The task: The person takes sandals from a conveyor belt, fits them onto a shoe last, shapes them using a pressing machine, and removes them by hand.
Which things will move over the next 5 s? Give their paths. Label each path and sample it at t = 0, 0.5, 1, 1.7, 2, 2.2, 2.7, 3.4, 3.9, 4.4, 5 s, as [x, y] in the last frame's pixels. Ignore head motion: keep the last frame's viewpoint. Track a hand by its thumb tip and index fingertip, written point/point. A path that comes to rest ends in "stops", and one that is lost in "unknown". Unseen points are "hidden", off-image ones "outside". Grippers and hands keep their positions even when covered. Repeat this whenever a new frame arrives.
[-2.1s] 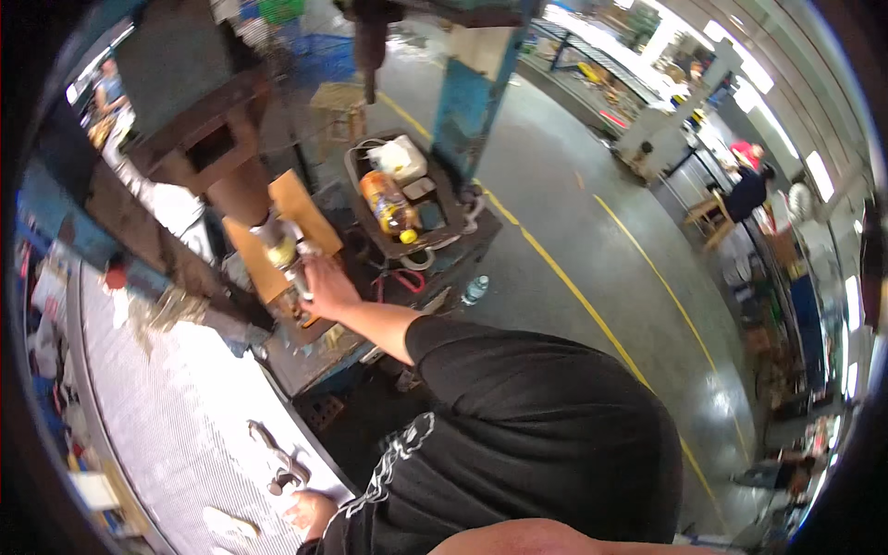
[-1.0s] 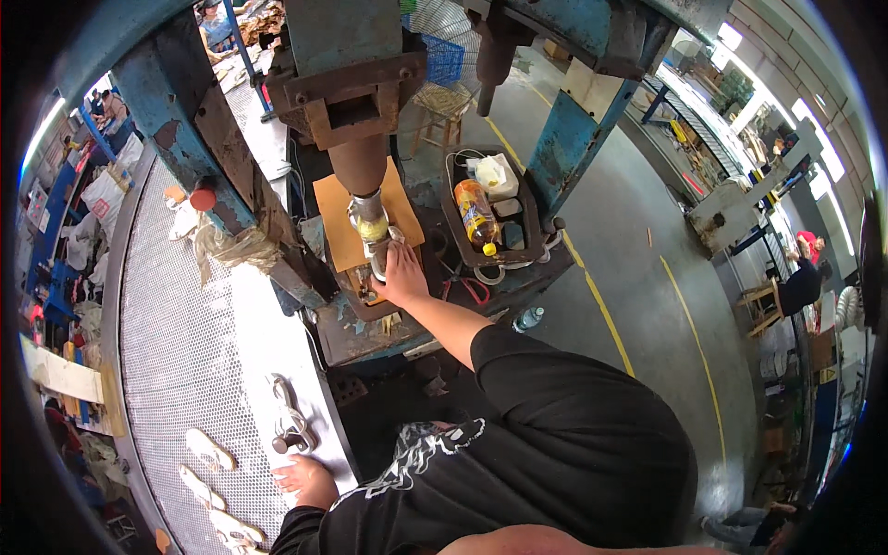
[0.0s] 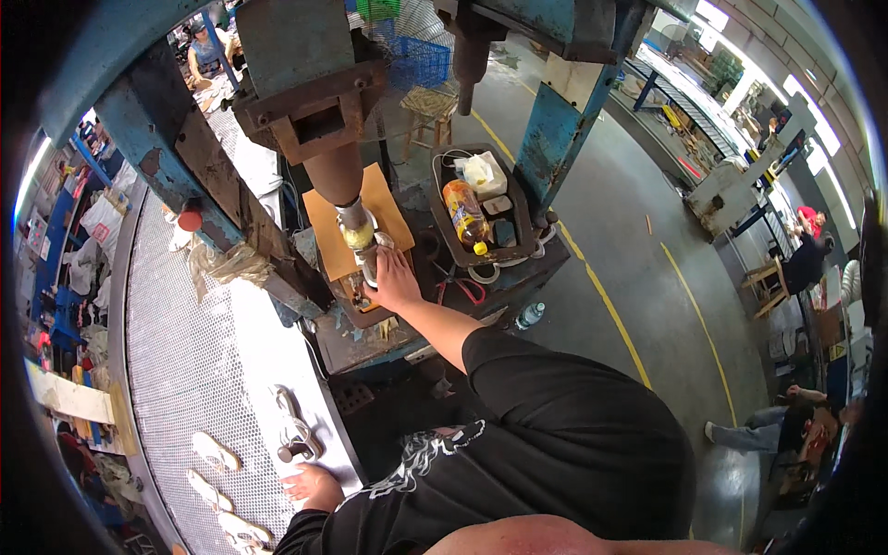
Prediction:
grey metal shoe last: [368, 259] [365, 257] [368, 257] [369, 259] [367, 257] [367, 255] [370, 255] [378, 247] [379, 244] [376, 249] [377, 253]
right hand: [368, 282]/[381, 248] [367, 282]/[380, 246] [369, 283]/[383, 248] [366, 285]/[381, 247] [367, 285]/[381, 249] [369, 284]/[382, 249] [367, 283]/[380, 248] [380, 277]/[395, 245] [382, 275]/[398, 242] [376, 282]/[393, 251] [377, 280]/[390, 246]

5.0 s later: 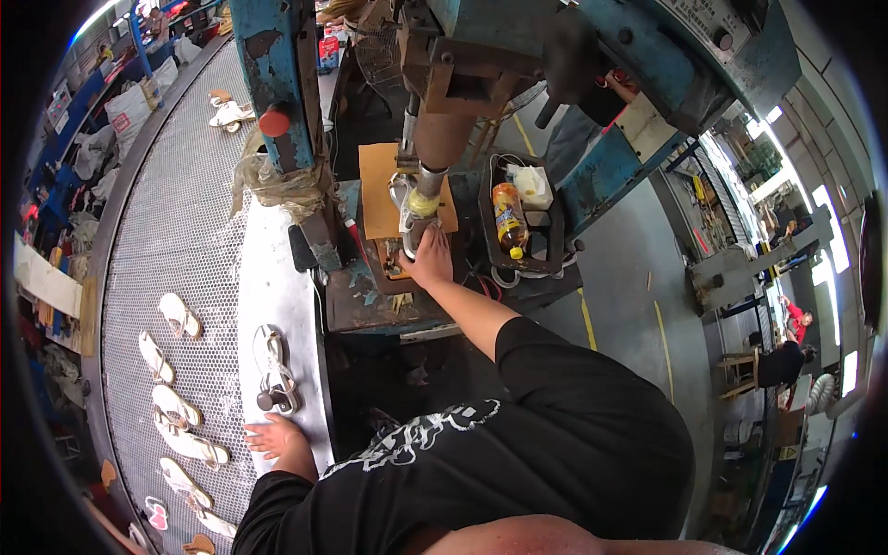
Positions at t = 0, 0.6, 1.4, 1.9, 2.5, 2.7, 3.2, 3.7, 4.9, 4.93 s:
grey metal shoe last: [415, 226] [417, 226] [415, 227] [416, 226] [423, 218] [428, 221] [435, 219] [446, 216] [334, 312] [323, 314]
white sandal: [407, 205] [410, 205] [408, 205] [408, 204] [424, 196] [429, 200] [431, 197] [426, 201] [329, 290] [318, 289]
white sandal: [179, 315] [179, 315] [179, 315] [179, 315] [179, 315] [179, 315] [179, 315] [179, 315] [273, 378] [280, 374]
right hand: [405, 252]/[430, 224] [406, 252]/[432, 223] [405, 252]/[433, 223] [407, 251]/[434, 223] [416, 247]/[443, 227] [418, 250]/[445, 229] [423, 249]/[453, 224] [437, 236]/[467, 215] [335, 344]/[351, 309] [322, 347]/[335, 311]

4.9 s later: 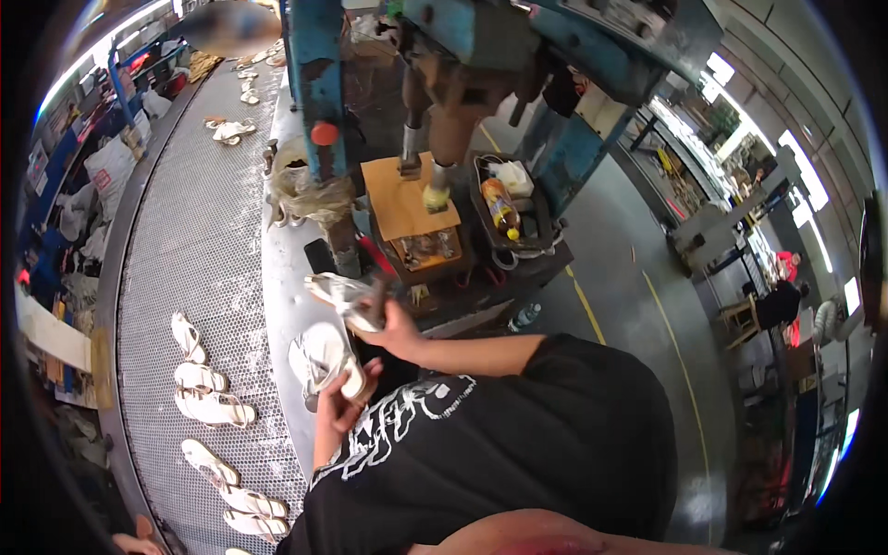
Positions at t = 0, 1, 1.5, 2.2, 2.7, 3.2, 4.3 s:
grey metal shoe last: [358, 304] [430, 239] [429, 213] [431, 218] [377, 300] [365, 340] [425, 224]
white sandal: [340, 296] [198, 251] stops
white sandal: [326, 359] [422, 227] [425, 200] [431, 203] [385, 284] [207, 268] [207, 268]
white sandal: [201, 377] [201, 377] [201, 377] [192, 367] [256, 408] [297, 303] [415, 208]
white sandal: [225, 409] [225, 409] [225, 409] [225, 409] [225, 409] [225, 409] [212, 382]
left hand: [346, 373]/[356, 357] [418, 320]/[409, 302] [312, 383]/[298, 371] [229, 366]/[226, 363] [309, 411]/[304, 393] [314, 314]/[328, 304] [254, 385]/[253, 376]
right hand: [360, 332]/[367, 302] [427, 270]/[448, 240] [426, 229]/[444, 213] [433, 247]/[464, 219] [387, 321]/[397, 291] [409, 367]/[387, 330] [400, 345]/[397, 330]

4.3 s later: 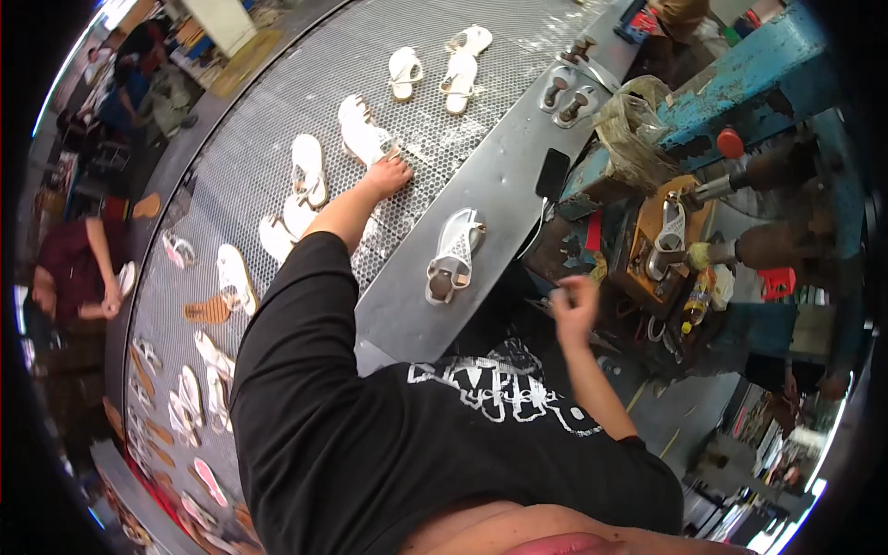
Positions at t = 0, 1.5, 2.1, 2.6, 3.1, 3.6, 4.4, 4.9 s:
grey metal shoe last: [667, 247] [667, 247] [600, 278] [451, 266] stops
grey metal shoe last: [450, 268] [652, 339] [663, 302] [671, 264] [664, 281] [632, 288] [616, 338] [654, 284]
white sandal: [672, 226] [672, 226] [608, 266] [454, 248] stops
white sandal: [375, 147] [643, 317] [650, 281] [671, 249] [669, 268] [628, 266] [418, 50] [418, 50]
white sandal: [404, 72] [404, 72] [404, 72] [404, 72] [407, 57] [384, 185] [612, 296] [651, 259]
white sandal: [355, 119] [355, 119] [355, 119] [355, 119] [355, 119] [352, 183] [361, 179] [361, 179]
left hand: [400, 181]/[405, 175] [623, 367]/[628, 339] [560, 309]/[582, 283] [424, 201]/[422, 177] [391, 81]/[383, 72] [391, 224]/[395, 213] [599, 336]/[605, 309] [475, 274]/[477, 256]
right hand: [558, 293]/[569, 281] [601, 370]/[638, 349] [626, 317]/[655, 300] [649, 281]/[673, 282] [641, 288]/[672, 298] [599, 309]/[632, 295] [586, 362]/[615, 342] [613, 292]/[645, 281]

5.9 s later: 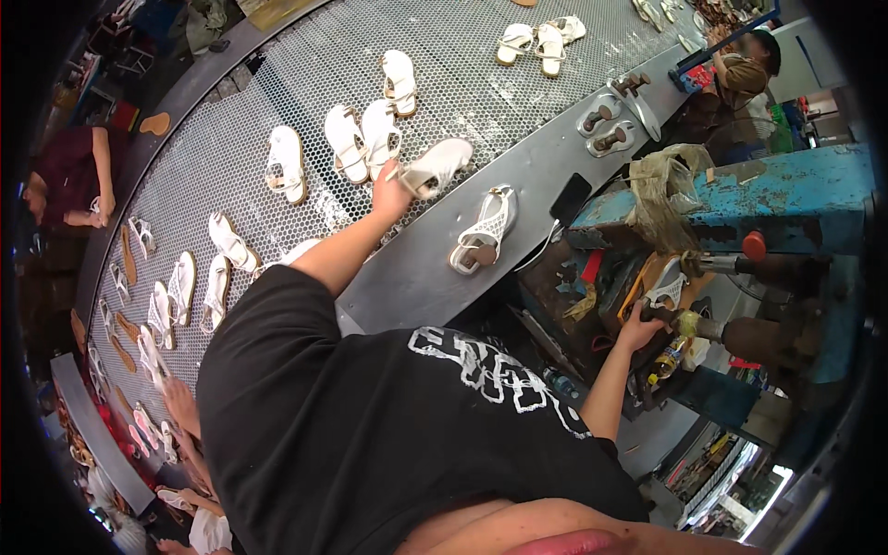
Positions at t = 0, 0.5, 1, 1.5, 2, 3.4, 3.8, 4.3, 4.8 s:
grey metal shoe last: [662, 297] [564, 298] [595, 350] [646, 298] [650, 306] [631, 324] [642, 310] [649, 317] [635, 319]
white sandal: [667, 282] [570, 247] [506, 59] stops
white sandal: [434, 168] [521, 289] [583, 299] [650, 275] [657, 288] [527, 75] stops
white sandal: [380, 136] [380, 136] [380, 136] [380, 136] [383, 117] [635, 302] [650, 288] [658, 302] [644, 300]
white sandal: [347, 143] [347, 143] [347, 143] [347, 143] [347, 143] [347, 143] [359, 122] [414, 91] [418, 88]
left hand: [416, 186]/[401, 169] [531, 311]/[548, 311] [577, 354]/[585, 332] [468, 209]/[478, 186] [418, 150]/[419, 138] [536, 273]/[546, 247] [370, 166]/[386, 154] [431, 74]/[428, 49] [417, 116]/[415, 112]
right hand: [639, 301]/[662, 310] [536, 325]/[568, 306] [549, 363]/[586, 346] [617, 300]/[643, 299] [629, 309]/[653, 318] [596, 326]/[625, 323] [615, 316]/[643, 323] [621, 322]/[649, 332] [610, 327]/[641, 326]

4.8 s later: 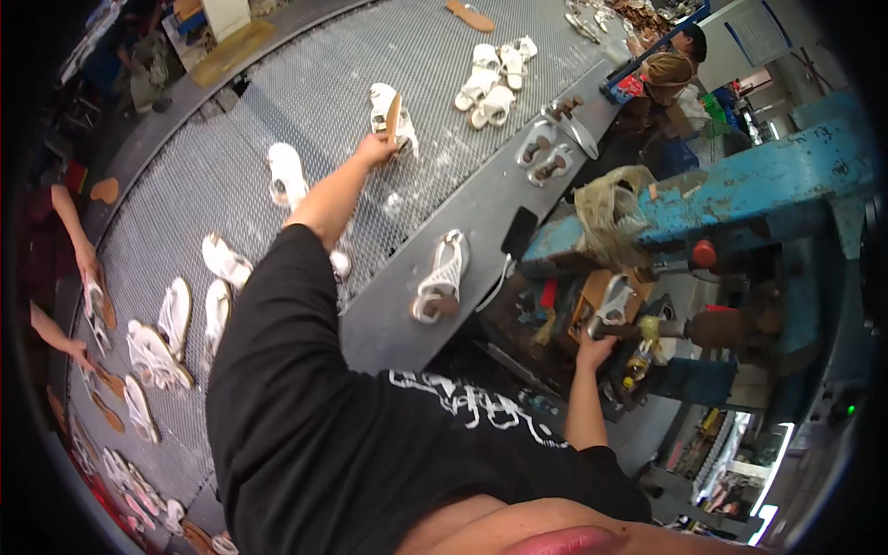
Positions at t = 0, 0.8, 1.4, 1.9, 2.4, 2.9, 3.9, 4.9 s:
grey metal shoe last: [441, 289] [441, 289] [441, 289] [441, 289] [441, 289] [441, 289] [441, 289] [452, 363]
grey metal shoe last: [608, 316] [515, 364] [605, 300] [617, 306] [575, 338] [493, 379] [605, 324] [605, 324]
white sandal: [445, 273] [445, 273] [445, 273] [445, 273] [445, 273] [445, 273] [445, 273] [443, 322]
white sandal: [613, 300] [412, 84] [412, 84] [412, 84] [412, 84] [412, 84] hidden hidden
white sandal: [397, 125] [485, 242] [611, 284] [623, 290] [581, 320] [427, 133] stops
white sandal: [382, 105] [382, 105] [382, 105] [382, 105] [382, 105] [382, 105] [388, 170] [416, 329]
white sandal: [339, 265] [339, 265] [339, 265] [322, 263] [323, 280] [456, 241] [613, 303] [613, 303]
left hand: [396, 151]/[393, 147] [497, 287]/[504, 276] [505, 370]/[517, 352] [308, 295]/[280, 272] [317, 312]/[320, 303] [466, 275]/[475, 263] [414, 201]/[371, 189] [418, 386]/[427, 350]
right hand: [586, 328]/[614, 324] [512, 409]/[530, 375] [581, 316]/[595, 313] [600, 315]/[624, 316] [553, 355]/[583, 342] [495, 419]/[513, 396] [507, 371]/[530, 362] [443, 395]/[473, 352]

